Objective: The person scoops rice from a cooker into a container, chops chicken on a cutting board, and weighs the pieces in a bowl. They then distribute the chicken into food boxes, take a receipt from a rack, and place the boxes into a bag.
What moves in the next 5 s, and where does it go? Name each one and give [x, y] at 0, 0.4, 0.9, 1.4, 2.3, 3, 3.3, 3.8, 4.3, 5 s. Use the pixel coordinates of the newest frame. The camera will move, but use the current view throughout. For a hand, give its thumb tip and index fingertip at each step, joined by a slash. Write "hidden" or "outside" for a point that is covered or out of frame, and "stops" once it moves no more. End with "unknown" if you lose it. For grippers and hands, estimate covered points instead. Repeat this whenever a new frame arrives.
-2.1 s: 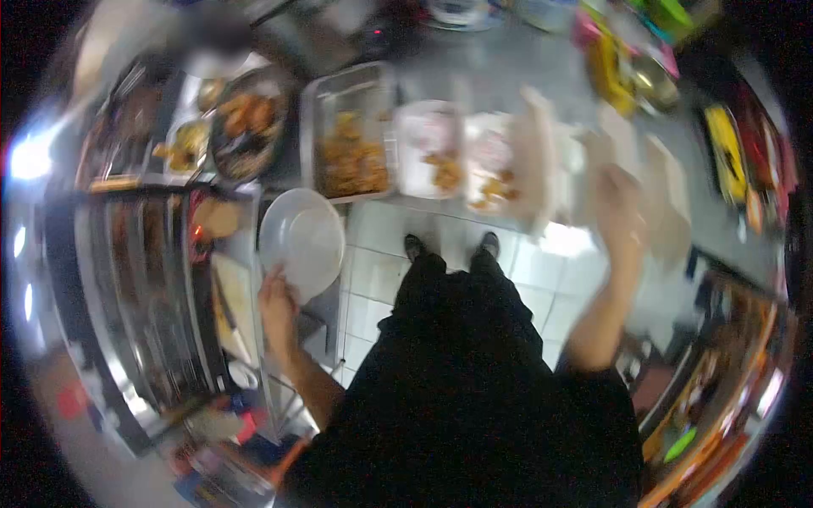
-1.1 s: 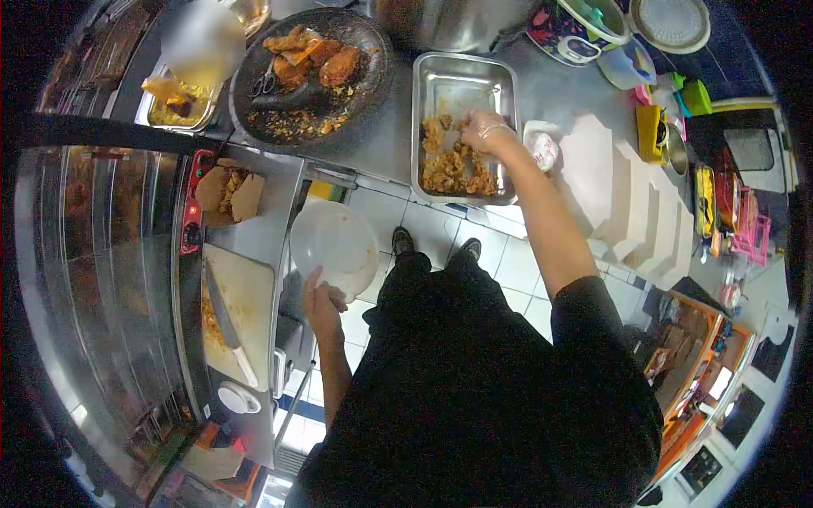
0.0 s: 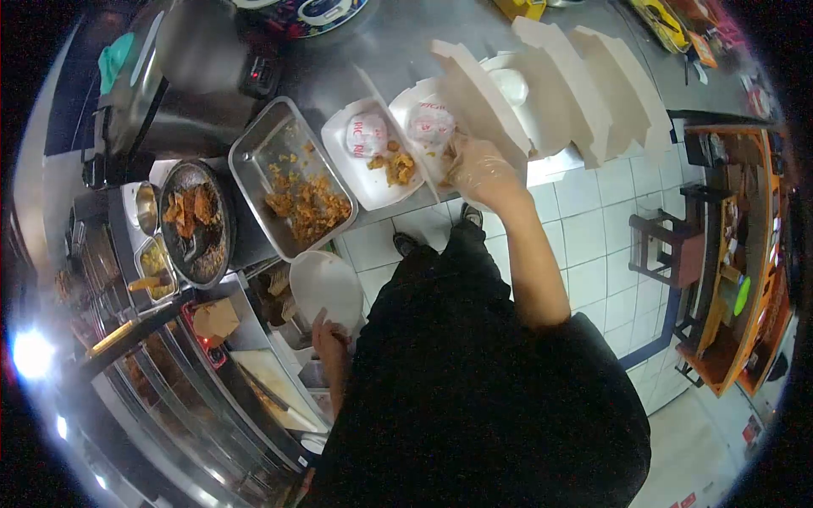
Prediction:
translucent plastic bowl: [327, 290] [329, 299] [336, 297] [335, 302] [303, 328] [304, 322] [314, 334] [321, 319] [327, 323] [316, 325]
left hand: [327, 318]/[326, 306] [330, 326]/[328, 312] [330, 321]/[330, 310] [330, 330]/[328, 317] [309, 350]/[307, 341] [297, 342]/[311, 349] [316, 351]/[324, 350] [336, 338]/[339, 334] [335, 349]/[336, 339] [324, 348]/[325, 339]
right hand: [459, 154]/[454, 144] [464, 150]/[459, 149] [448, 162]/[436, 145] [454, 151]/[446, 133] [292, 236]/[294, 234] [298, 233]/[292, 226] [301, 225]/[294, 222] [301, 209]/[298, 203] [291, 189]/[288, 180] [291, 224]/[293, 217]

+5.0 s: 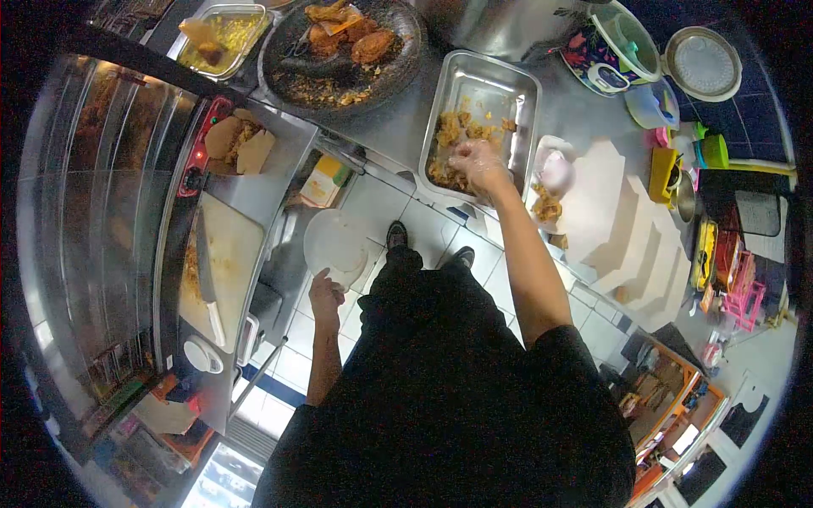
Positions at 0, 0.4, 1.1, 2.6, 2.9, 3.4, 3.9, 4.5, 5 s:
translucent plastic bowl: [337, 248] [337, 242] [423, 250] [414, 283] [389, 277] [337, 298] [327, 296] [342, 271] [398, 256]
left hand: [327, 276]/[331, 267] [334, 263]/[338, 268] [419, 276]/[412, 280] [407, 306]/[411, 310] [383, 303]/[385, 298] [337, 320]/[338, 315] [327, 317]/[329, 313] [344, 291]/[339, 290] [395, 285]/[394, 291]
right hand: [455, 158]/[457, 154] [541, 161]/[530, 161] [641, 300]/[640, 299] [685, 365]/[683, 356] [697, 433]/[696, 442] [507, 119]/[505, 113] [492, 123]/[493, 117] [640, 210]/[640, 199] [662, 332]/[663, 329]

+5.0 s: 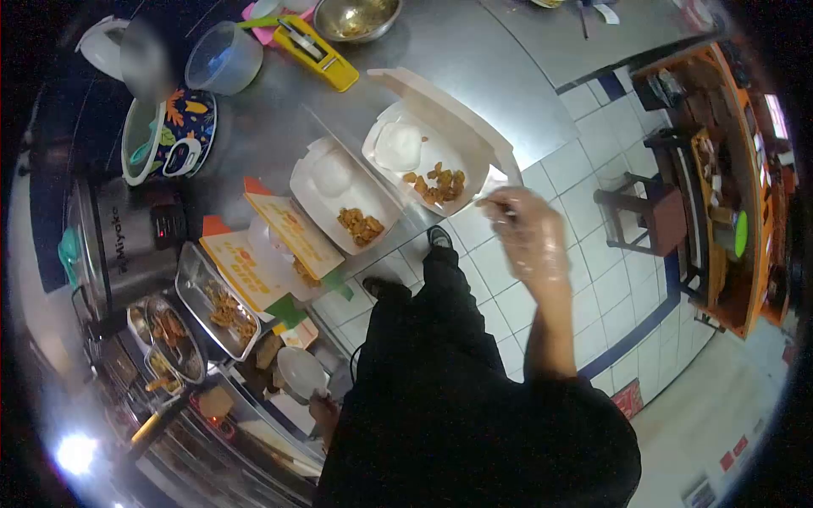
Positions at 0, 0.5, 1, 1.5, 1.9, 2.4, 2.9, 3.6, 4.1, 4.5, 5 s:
translucent plastic bowl: [302, 373] [338, 382] [341, 377] [334, 382] [333, 388] [322, 398] [346, 397] [349, 410] [339, 403] [335, 405] [350, 401]
left hand: [321, 387]/[325, 389] [349, 395]/[357, 398] [347, 393]/[353, 391] [345, 394]/[351, 395] [346, 400]/[353, 401] [332, 406]/[339, 408] [359, 405]/[364, 404] [363, 417]/[366, 415] [350, 412]/[354, 413] [346, 414]/[350, 413] [360, 408]/[362, 410]
right hand: [494, 205]/[495, 195] [452, 175]/[449, 169] [441, 177]/[437, 163] [351, 264]/[340, 250] [357, 245]/[347, 233] [695, 430]/[709, 426] [273, 460]/[256, 456] [229, 346]/[230, 339] [219, 340]/[220, 334] [211, 309]/[211, 301] [204, 314]/[207, 307]

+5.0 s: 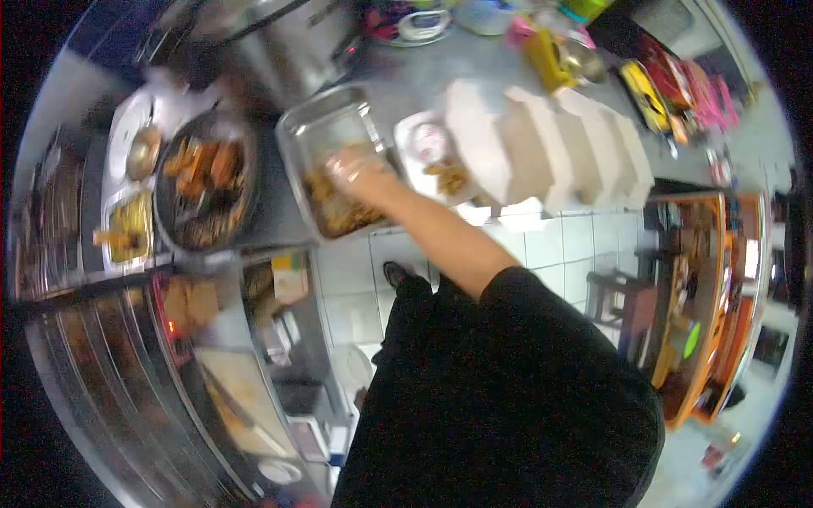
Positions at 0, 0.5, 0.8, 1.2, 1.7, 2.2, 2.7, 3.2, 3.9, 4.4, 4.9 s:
translucent plastic bowl: [353, 371] [329, 333] [346, 325] [376, 380] [350, 339] [369, 352] [370, 355] [363, 385] [350, 368] [338, 354] [347, 361]
left hand: [363, 382]/[364, 385] [345, 362]/[340, 360] [347, 347]/[354, 348] [391, 390]/[392, 392] [364, 366]/[358, 361] [382, 377]/[374, 377] [381, 375]/[378, 379] [374, 402]/[371, 398] [356, 389]/[355, 384] [340, 380]/[341, 377] [353, 363]/[354, 363]
right hand: [333, 159]/[332, 158] [594, 157]/[583, 149] [475, 165]/[470, 152] [444, 156]/[438, 153] [445, 182]/[439, 175] [431, 179]/[413, 166] [416, 161]/[407, 155] [376, 112]/[376, 108] [382, 195]/[381, 199] [551, 201]/[550, 185] [556, 257]/[546, 252]

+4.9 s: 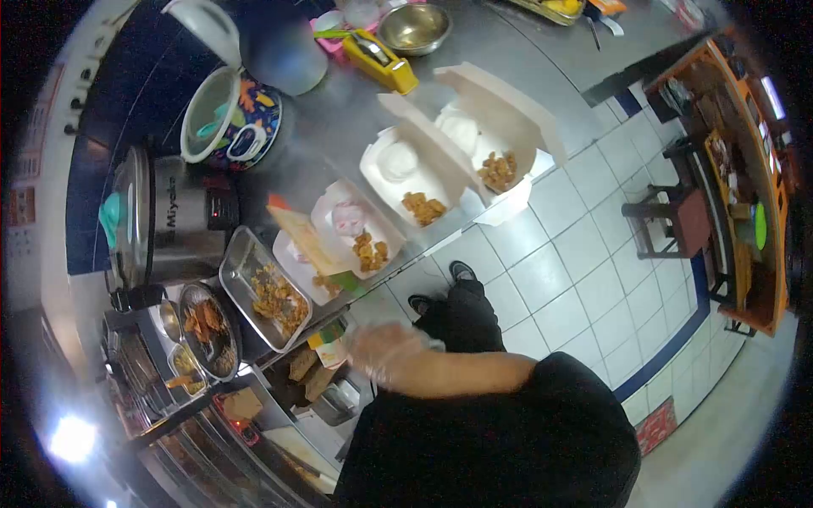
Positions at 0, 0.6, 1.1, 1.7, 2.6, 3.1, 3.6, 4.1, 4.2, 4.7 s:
translucent plastic bowl: [369, 413] [378, 417] [409, 419] [374, 412] [395, 431] [391, 401] [419, 400] [369, 402] [361, 403] [322, 396]
left hand: [365, 415]/[369, 414] [384, 432]/[389, 430] [421, 425]/[420, 424] [381, 440]/[380, 434] [402, 438]/[408, 439] [393, 416]/[396, 411] [432, 413]/[431, 415] [384, 415]/[385, 410] [381, 417]/[379, 414] [347, 404]/[353, 401]
right hand: [358, 354]/[359, 344] [506, 227]/[502, 218] [494, 235]/[497, 225] [460, 335]/[477, 330] [461, 305]/[473, 303] [377, 232]/[378, 228] [383, 234]/[384, 227] [540, 340]/[542, 330] [556, 362]/[560, 355] [492, 293]/[495, 283]

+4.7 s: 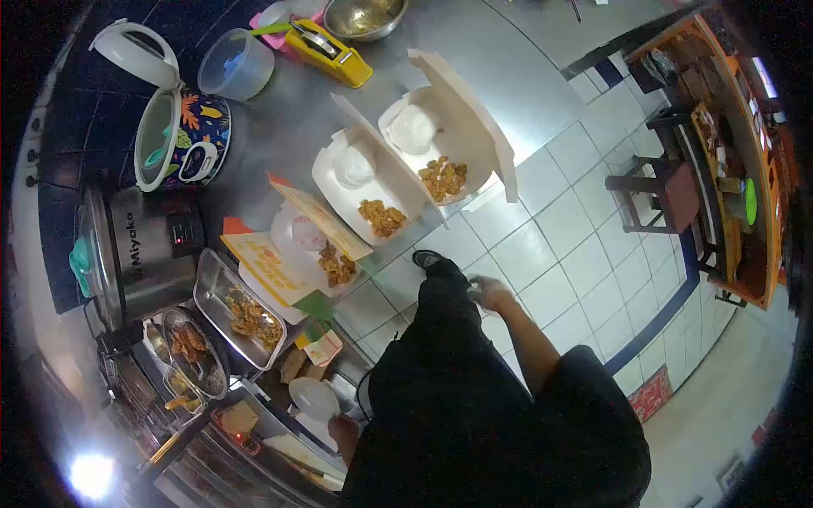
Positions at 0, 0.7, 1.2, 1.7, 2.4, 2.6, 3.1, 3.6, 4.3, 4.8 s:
translucent plastic bowl: [314, 400] [450, 430] [383, 496] [366, 486] [356, 504] stops
white paper receipt: hidden hidden hidden hidden hidden outside outside outside [229, 422] hidden
left hand: [338, 408]/[343, 404] [446, 440]/[449, 436] outside [372, 507]/[372, 504] outside outside outside outside [229, 438]/[219, 431] [236, 425]/[233, 421]
right hand: [471, 290]/[474, 278] [474, 282]/[470, 278] [353, 405]/[352, 403] [323, 474]/[321, 465] [344, 504]/[341, 500] outside outside [324, 483]/[323, 477] [361, 369]/[365, 365] [389, 312]/[379, 305]

